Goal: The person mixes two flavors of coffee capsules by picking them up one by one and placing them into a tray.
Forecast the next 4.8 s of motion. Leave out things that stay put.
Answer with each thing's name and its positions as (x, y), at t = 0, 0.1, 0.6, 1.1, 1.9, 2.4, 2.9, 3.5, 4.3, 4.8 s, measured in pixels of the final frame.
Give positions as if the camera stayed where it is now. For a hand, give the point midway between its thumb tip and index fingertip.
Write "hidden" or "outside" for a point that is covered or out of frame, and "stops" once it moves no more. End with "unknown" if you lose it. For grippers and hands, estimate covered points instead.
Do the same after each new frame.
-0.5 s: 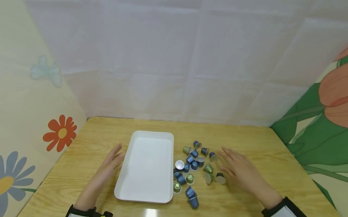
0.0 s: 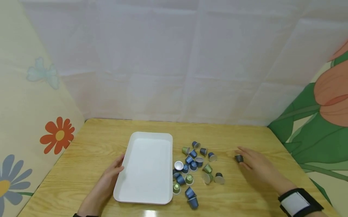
dark gray coffee capsule: (239, 159) (239, 159) (241, 160) (234, 157) (190, 138) (168, 140) (164, 141) (160, 143) stops
right hand: (245, 158) (246, 159) (246, 162) (240, 159) (195, 140) (173, 141) (170, 138) (166, 140) (166, 143) (163, 145)

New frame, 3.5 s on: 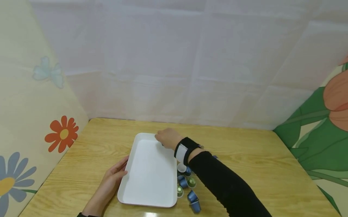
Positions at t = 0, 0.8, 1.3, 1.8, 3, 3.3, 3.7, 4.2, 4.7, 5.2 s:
right hand: (169, 141) (169, 144) (166, 146) (175, 147) (211, 172) (219, 177) (226, 181) (227, 184) (226, 185) (223, 182)

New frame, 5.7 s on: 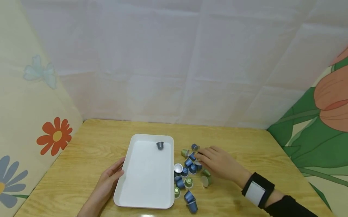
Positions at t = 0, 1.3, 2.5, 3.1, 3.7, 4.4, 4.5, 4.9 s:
dark gray coffee capsule: (197, 159) (166, 143) stops
right hand: (204, 159) (174, 144) (174, 144) (178, 142) (189, 154) (203, 166) (204, 167) (212, 173)

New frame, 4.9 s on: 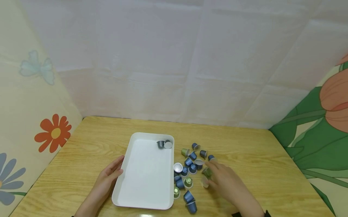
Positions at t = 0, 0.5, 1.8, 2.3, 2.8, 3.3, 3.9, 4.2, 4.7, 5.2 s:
green coffee capsule: (206, 182) (206, 182) (205, 184) (206, 186) (206, 185) (205, 179) (192, 162) (185, 154) (173, 147) (165, 145)
right hand: (213, 173) (214, 178) (209, 188) (210, 190) (210, 188) (209, 180) (196, 165) (190, 156) (178, 148) (170, 147)

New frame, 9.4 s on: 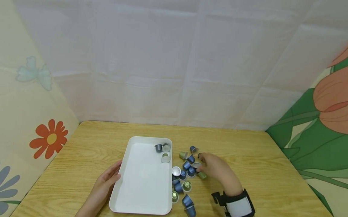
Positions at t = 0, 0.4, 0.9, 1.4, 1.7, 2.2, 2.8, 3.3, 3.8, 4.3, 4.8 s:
green coffee capsule: (202, 175) (202, 175) hidden hidden hidden (203, 172) (203, 169) (196, 160) (181, 156) (169, 148) (163, 149)
right hand: (205, 165) (207, 169) (205, 175) (205, 175) (206, 175) (207, 176) (207, 173) (200, 164) (184, 160) (173, 152) (167, 154)

